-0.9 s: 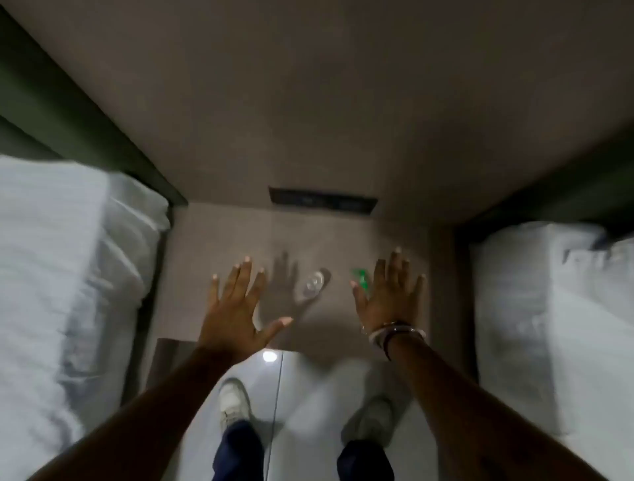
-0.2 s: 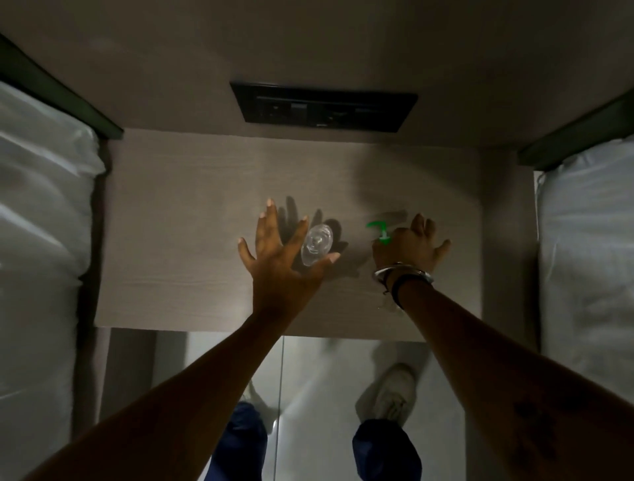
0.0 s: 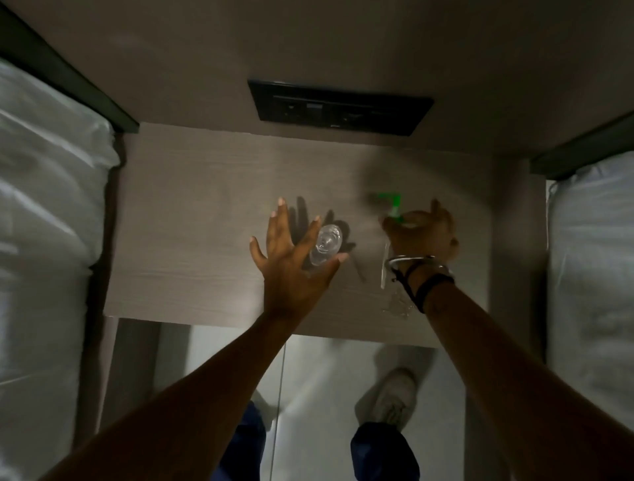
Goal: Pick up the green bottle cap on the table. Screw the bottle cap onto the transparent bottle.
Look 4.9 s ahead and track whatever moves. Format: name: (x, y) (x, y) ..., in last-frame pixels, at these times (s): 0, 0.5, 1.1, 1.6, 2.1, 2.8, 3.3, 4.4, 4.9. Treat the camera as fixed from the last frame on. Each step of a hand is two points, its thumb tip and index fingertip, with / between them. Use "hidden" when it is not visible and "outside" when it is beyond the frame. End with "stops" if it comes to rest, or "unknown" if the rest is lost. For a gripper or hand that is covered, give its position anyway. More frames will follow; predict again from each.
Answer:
green pump bottle cap: (394, 210) (389, 165) (372, 167) (333, 209) (328, 240) (329, 237) (335, 245) (327, 236) (329, 235)
small transparent bottle: (325, 245) (325, 246) (324, 246) (324, 247) (318, 252) (320, 252) (320, 258) (317, 254) (316, 255)
right hand: (386, 215)/(395, 221) (370, 183)/(382, 165) (356, 186)/(367, 166) (327, 229)/(334, 207) (318, 255)/(324, 215) (299, 258)/(326, 208) (310, 255)/(329, 232) (302, 258)/(331, 216) (316, 249)/(321, 225)

